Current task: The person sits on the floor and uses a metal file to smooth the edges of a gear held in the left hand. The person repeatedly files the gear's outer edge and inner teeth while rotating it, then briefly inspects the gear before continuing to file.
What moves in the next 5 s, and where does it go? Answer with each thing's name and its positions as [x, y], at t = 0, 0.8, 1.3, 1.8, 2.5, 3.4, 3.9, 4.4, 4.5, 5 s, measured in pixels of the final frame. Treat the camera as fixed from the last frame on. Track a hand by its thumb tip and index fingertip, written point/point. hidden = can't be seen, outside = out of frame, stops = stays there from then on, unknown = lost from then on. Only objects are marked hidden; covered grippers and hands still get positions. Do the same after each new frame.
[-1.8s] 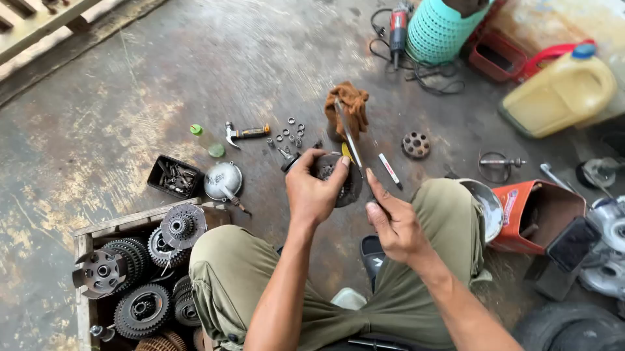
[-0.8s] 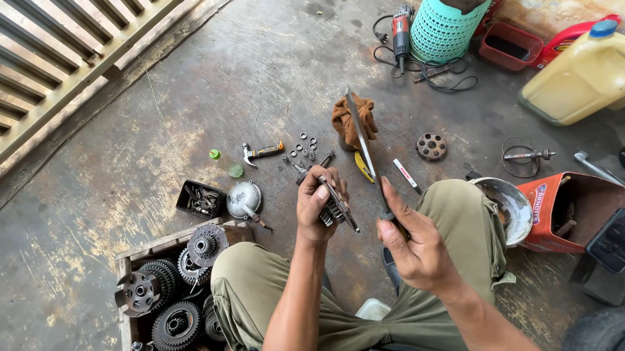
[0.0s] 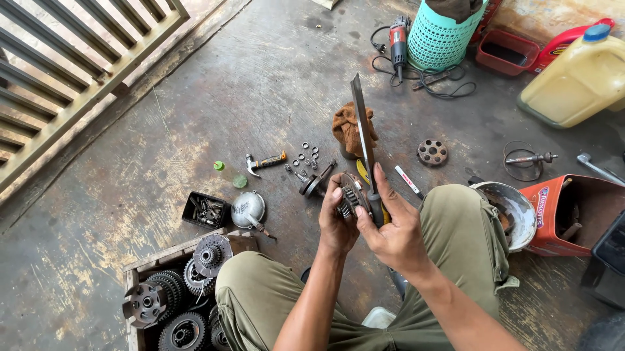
dark metal gear: [352, 198] [342, 197] [333, 198] [328, 199] [327, 195] [333, 199] stops
flat metal file: [367, 151] [354, 169] [341, 185] [334, 189] [330, 178] [328, 170] [328, 172] [336, 190] [331, 163] [333, 177]
left hand: [336, 190]/[351, 179] [342, 176]/[333, 162] [321, 176]/[323, 165] [313, 178]/[314, 167] [316, 177]/[316, 165] [327, 178]/[325, 166] [325, 181]/[325, 169] [320, 178]/[326, 165] [326, 180]/[331, 168] [324, 182]/[326, 170]
right hand: [361, 211]/[376, 164] [372, 222]/[366, 187] [358, 232]/[351, 198] [353, 240]/[343, 207] [352, 225]/[339, 194] [348, 220]/[335, 190] [347, 221]/[334, 191] [358, 235]/[346, 204] [354, 217]/[343, 187] [356, 225]/[344, 193]

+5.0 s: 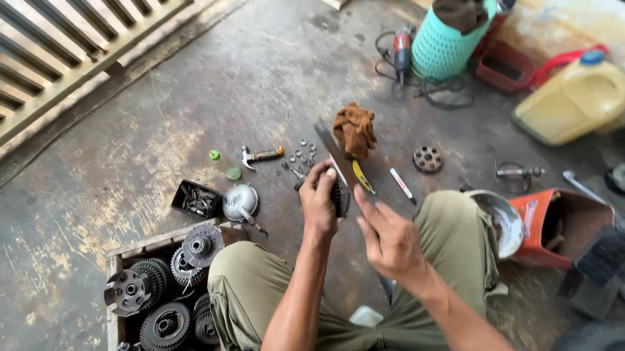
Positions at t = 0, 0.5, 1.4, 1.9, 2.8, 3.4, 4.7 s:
dark metal gear: [339, 195] [336, 198] [338, 197] [341, 199] [335, 189] [334, 183] [337, 182]
flat metal file: [345, 171] [344, 181] [391, 166] [347, 172] [354, 154] [355, 191] [351, 164]
right hand: [363, 220]/[355, 187] [363, 228]/[351, 197] [391, 222]/[395, 190] [366, 223]/[360, 188] [364, 208]/[356, 174] [363, 245]/[360, 212] [362, 212]/[357, 178]

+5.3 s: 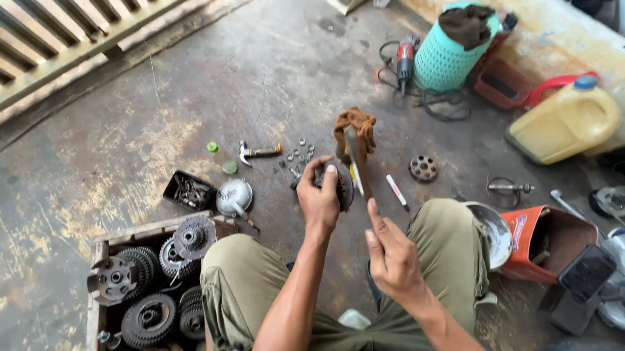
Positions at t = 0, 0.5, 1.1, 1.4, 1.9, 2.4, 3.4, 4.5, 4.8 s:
dark metal gear: [340, 185] [339, 189] [343, 192] [340, 193] [343, 197] [349, 200] [345, 198] [345, 197] [350, 196]
flat metal file: [363, 179] [356, 185] [363, 158] [359, 197] [362, 187] [367, 200] [370, 217] [369, 208] [369, 152]
left hand: [330, 173]/[330, 161] [329, 173]/[331, 160] [338, 177]/[338, 162] [337, 174]/[336, 160] [336, 176]/[337, 161] [346, 178]/[359, 165] [340, 171]/[353, 162] [342, 175]/[353, 167] [348, 179]/[355, 164]
right hand: [370, 234]/[369, 201] [364, 235]/[362, 203] [372, 209]/[370, 175] [367, 243]/[360, 209] [372, 233]/[370, 200] [381, 247]/[376, 212] [388, 262]/[380, 230] [385, 254]/[378, 222] [377, 194]/[375, 167]

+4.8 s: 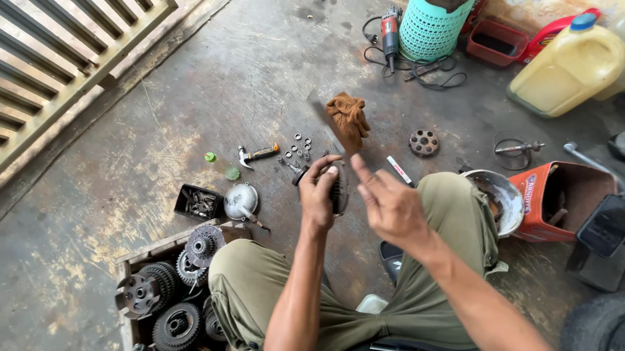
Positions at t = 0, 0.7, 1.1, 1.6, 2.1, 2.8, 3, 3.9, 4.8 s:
flat metal file: [345, 144] [355, 146] [345, 177] [353, 178] [346, 171] [340, 195] [349, 157] [340, 186] [346, 156]
right hand: [360, 184]/[352, 158] [369, 198]/[359, 164] [361, 217]/[348, 188] [364, 220]/[366, 202] [362, 205]/[360, 206] [355, 222]/[356, 221] [365, 194]/[361, 192] [354, 215]/[359, 210] [367, 195]/[363, 193]

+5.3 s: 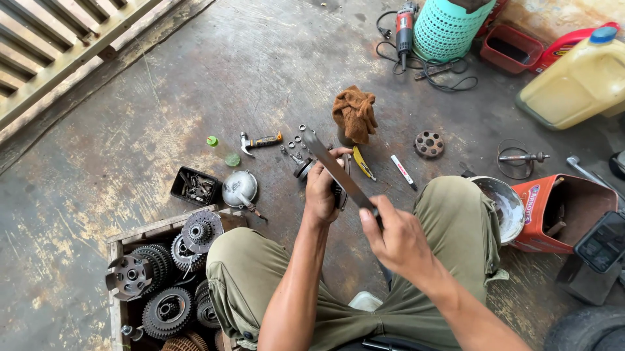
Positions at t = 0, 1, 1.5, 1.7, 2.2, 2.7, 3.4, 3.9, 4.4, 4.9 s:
flat metal file: [347, 183] [356, 181] [381, 138] [378, 139] [372, 131] [374, 134] [369, 149] [352, 157] [347, 184] [348, 188]
left hand: [341, 167]/[349, 152] [348, 170]/[356, 155] [349, 172]/[357, 157] [348, 171]/[359, 156] [357, 171]/[369, 156] [354, 174]/[366, 158] [333, 155]/[344, 163] [342, 150]/[353, 168] [328, 155]/[335, 163] [313, 155]/[326, 158]
right hand: [367, 211]/[363, 210] [370, 212]/[372, 210] [396, 182]/[391, 180] [390, 180]/[383, 184] [358, 181]/[371, 171] [356, 187]/[373, 171] [376, 191]/[370, 188] [356, 201]/[362, 187] [359, 221]/[362, 202] [361, 228]/[362, 205]

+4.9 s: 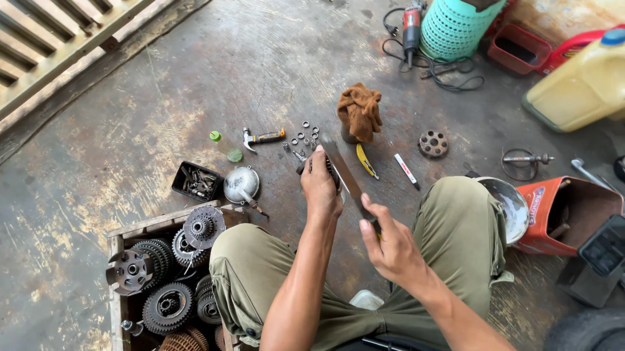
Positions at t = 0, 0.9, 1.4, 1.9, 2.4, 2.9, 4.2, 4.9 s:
flat metal file: [352, 185] [349, 171] [352, 143] [356, 154] [364, 156] [358, 164] [350, 189] [348, 156]
left hand: [316, 151]/[330, 154] [333, 153]/[340, 157] [334, 155]/[339, 155] [333, 159]/[339, 166] [317, 147]/[325, 161] [325, 154]/[332, 158] [328, 152]/[327, 150] [337, 155]/[340, 153]
right hand: [364, 226]/[365, 202] [359, 208]/[358, 189] [363, 183]/[361, 171] [368, 196]/[363, 175] [376, 206]/[376, 188] [373, 209]/[361, 176] [363, 231]/[352, 205] [363, 201]/[354, 176]

